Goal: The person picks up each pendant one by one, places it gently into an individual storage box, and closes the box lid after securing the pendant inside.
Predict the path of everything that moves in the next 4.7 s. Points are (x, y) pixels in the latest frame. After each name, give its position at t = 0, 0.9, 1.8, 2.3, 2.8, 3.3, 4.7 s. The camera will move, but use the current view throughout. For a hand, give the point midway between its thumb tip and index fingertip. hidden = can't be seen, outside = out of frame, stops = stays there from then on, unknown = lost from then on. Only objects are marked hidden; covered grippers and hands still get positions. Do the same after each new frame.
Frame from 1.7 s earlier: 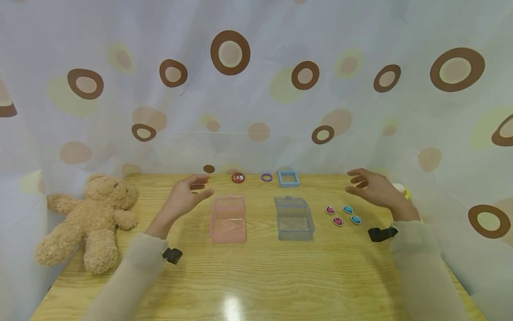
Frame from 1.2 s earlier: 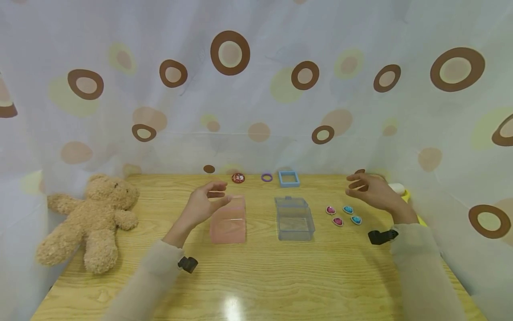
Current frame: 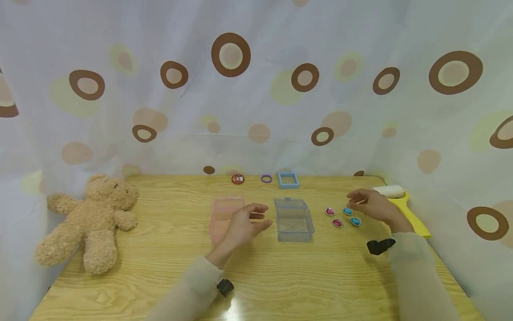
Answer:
blue heart pendant: (347, 211) (347, 211) (347, 211) (346, 211) (344, 207) (334, 203) (298, 219)
left hand: (276, 213) (287, 221) stops
right hand: (349, 199) (347, 206) (346, 210) (346, 210) (344, 206) (335, 203) (302, 218)

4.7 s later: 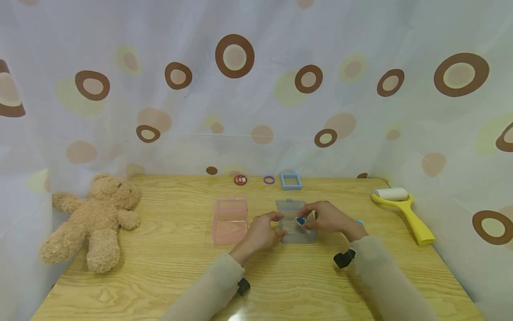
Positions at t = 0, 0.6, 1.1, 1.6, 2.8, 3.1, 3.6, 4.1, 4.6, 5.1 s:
blue heart pendant: (301, 220) (298, 227) (299, 229) stops
blue heart pendant: (360, 223) (360, 223) (360, 223) (360, 223) (360, 223) (358, 223) (359, 223) (355, 218) (342, 212) (325, 210)
right hand: (305, 220) (303, 226) (304, 223) (314, 210) (355, 215) (357, 220) (358, 223) (354, 217) (342, 213) (327, 210)

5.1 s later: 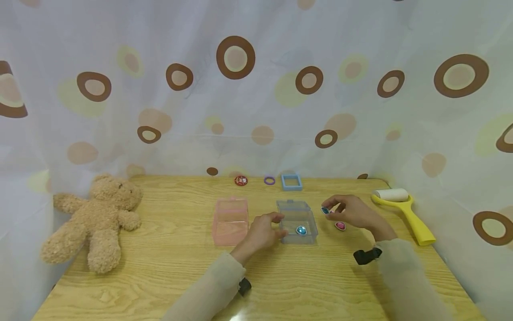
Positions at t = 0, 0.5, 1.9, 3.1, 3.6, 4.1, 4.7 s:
blue heart pendant: (325, 210) (308, 216) (300, 229) stops
left hand: (290, 221) (290, 221) (291, 222) (271, 216) (251, 213) (233, 212) (226, 213)
right hand: (327, 210) (311, 215) (304, 225) (321, 207) (327, 206) (332, 208) (334, 209)

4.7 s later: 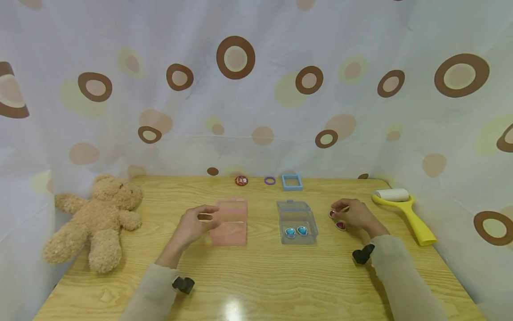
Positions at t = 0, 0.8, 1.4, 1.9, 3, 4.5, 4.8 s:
pink heart pendant: (333, 213) (333, 214) (334, 213) (330, 207) (298, 205) (246, 218) (240, 221)
right hand: (334, 209) (333, 213) (334, 212) (331, 206) (301, 205) (251, 217) (246, 219)

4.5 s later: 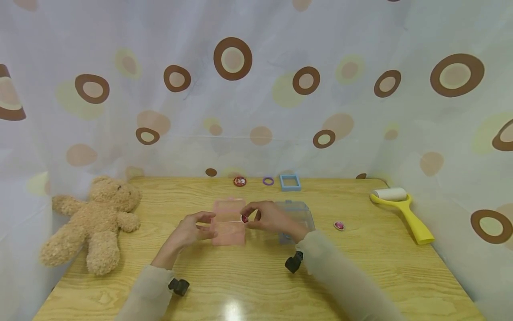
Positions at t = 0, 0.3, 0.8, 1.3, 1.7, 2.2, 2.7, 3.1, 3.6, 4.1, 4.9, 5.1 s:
pink heart pendant: (244, 218) (239, 221) (235, 225) (232, 228) (232, 230) (233, 233) stops
right hand: (250, 217) (244, 219) (239, 225) (238, 227) (238, 228) (238, 227) (244, 219) (257, 210) (279, 204) (298, 202) (322, 207) (327, 211)

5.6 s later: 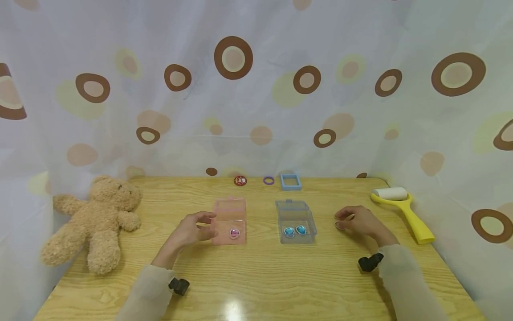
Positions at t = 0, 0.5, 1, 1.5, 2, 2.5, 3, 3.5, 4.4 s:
pink heart pendant: (339, 225) (340, 224) (338, 222) (332, 214) (319, 208) (302, 206) (279, 208) (262, 211) (237, 220)
right hand: (338, 218) (341, 223) (340, 221) (334, 213) (321, 207) (305, 207) (285, 208) (268, 212) (244, 219)

